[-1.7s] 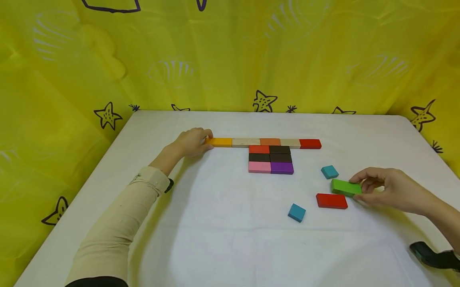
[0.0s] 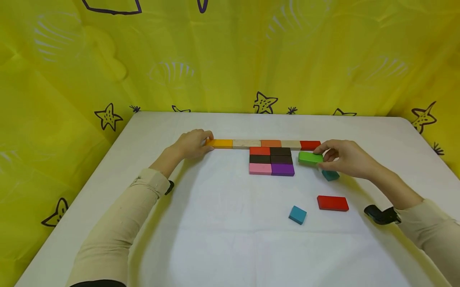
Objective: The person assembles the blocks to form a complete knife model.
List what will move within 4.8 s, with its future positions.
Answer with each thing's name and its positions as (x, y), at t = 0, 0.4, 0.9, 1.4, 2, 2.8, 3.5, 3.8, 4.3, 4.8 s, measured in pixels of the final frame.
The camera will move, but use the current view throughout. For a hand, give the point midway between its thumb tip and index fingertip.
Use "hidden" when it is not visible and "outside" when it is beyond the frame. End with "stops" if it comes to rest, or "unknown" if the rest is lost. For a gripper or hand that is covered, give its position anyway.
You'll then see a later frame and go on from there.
green rectangular block: (311, 159) (306, 156) (303, 155) stops
right hand: (322, 162) (316, 159) (312, 157) (310, 156) (310, 155) (323, 165) (336, 187) (342, 198) (343, 206) (339, 205)

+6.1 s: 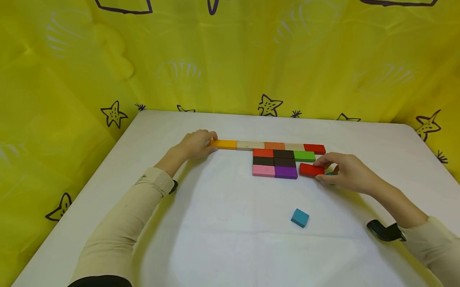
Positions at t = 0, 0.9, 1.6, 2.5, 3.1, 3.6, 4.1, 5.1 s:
small blue square block: (331, 174) (331, 174) (331, 174) (335, 179) (332, 179) (329, 177) (326, 165) (321, 158)
right hand: (320, 174) (316, 169) (318, 167) (340, 180) (337, 181) (335, 179) (332, 167) (325, 160)

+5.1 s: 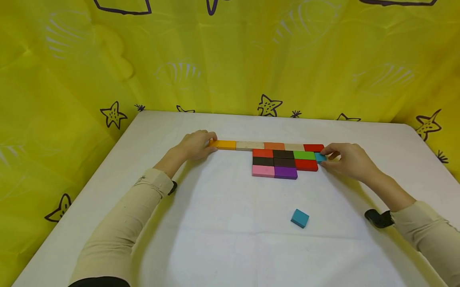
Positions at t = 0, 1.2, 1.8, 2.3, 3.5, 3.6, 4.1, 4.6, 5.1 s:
right hand: (325, 160) (328, 158) (332, 159) (330, 169) (313, 194) (312, 196) (306, 210) (304, 219) (306, 219)

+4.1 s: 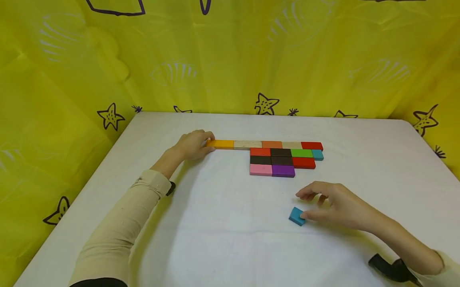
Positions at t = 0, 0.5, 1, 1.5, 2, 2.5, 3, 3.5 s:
small blue square block: (298, 216) (298, 215) (297, 213) (300, 204) (304, 185) (303, 176) (301, 173) (301, 172)
right hand: (303, 208) (301, 217) (303, 218) (307, 207) (311, 190) (310, 179) (308, 177) (308, 175)

